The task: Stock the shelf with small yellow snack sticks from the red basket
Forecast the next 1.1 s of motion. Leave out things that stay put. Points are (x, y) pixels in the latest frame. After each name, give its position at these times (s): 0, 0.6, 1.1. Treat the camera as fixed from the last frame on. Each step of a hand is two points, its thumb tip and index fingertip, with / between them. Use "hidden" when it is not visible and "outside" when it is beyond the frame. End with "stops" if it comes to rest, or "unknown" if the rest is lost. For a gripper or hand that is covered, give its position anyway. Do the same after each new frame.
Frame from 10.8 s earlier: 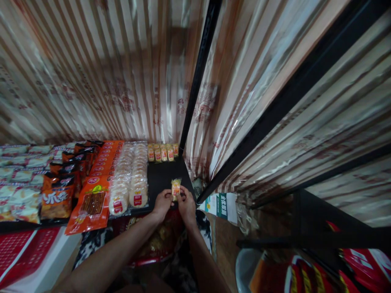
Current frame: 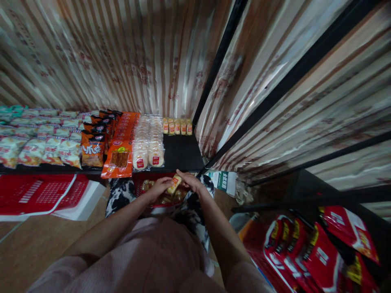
small yellow snack stick: (174, 185) (178, 178) (180, 172)
left hand: (174, 183)/(175, 181) (178, 170)/(176, 173) (180, 159)/(178, 165)
right hand: (176, 170)/(178, 181) (183, 173)/(184, 179) (184, 173)/(184, 175)

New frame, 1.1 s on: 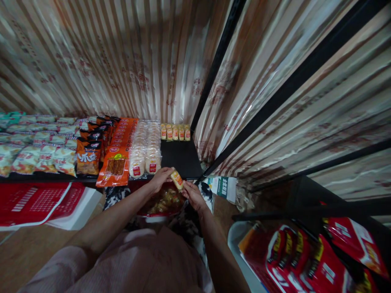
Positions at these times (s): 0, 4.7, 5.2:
right hand: (181, 181)/(181, 183) (168, 139)/(166, 134) (167, 140)/(165, 135)

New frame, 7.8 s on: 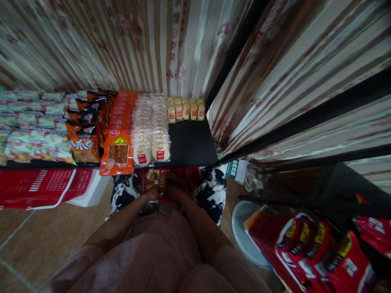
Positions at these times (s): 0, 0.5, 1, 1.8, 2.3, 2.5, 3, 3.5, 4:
small yellow snack stick: hidden hidden hidden (175, 178) (179, 181) (183, 184) (186, 178) (185, 165) (186, 151)
right hand: (166, 194)/(163, 196) (169, 191)/(165, 192) (171, 190)/(169, 189) (176, 184)/(176, 182) (186, 184)/(181, 180) (190, 182)/(182, 179) (190, 173)/(178, 169) (186, 159)/(184, 149) (189, 154)/(191, 145)

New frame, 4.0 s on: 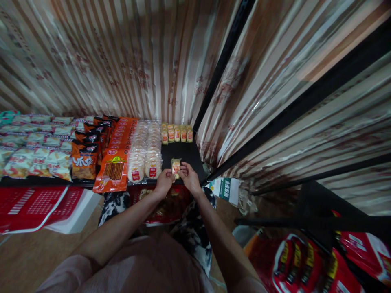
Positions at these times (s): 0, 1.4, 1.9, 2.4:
small yellow snack stick: (176, 168) (179, 153) (177, 148) (176, 144)
left hand: (175, 175)/(175, 172) (181, 159)/(179, 157) (181, 155)/(181, 154) (180, 149)/(181, 150)
right hand: (179, 171)/(180, 163) (182, 161)/(180, 154) (180, 157)/(178, 150) (180, 152)/(177, 146)

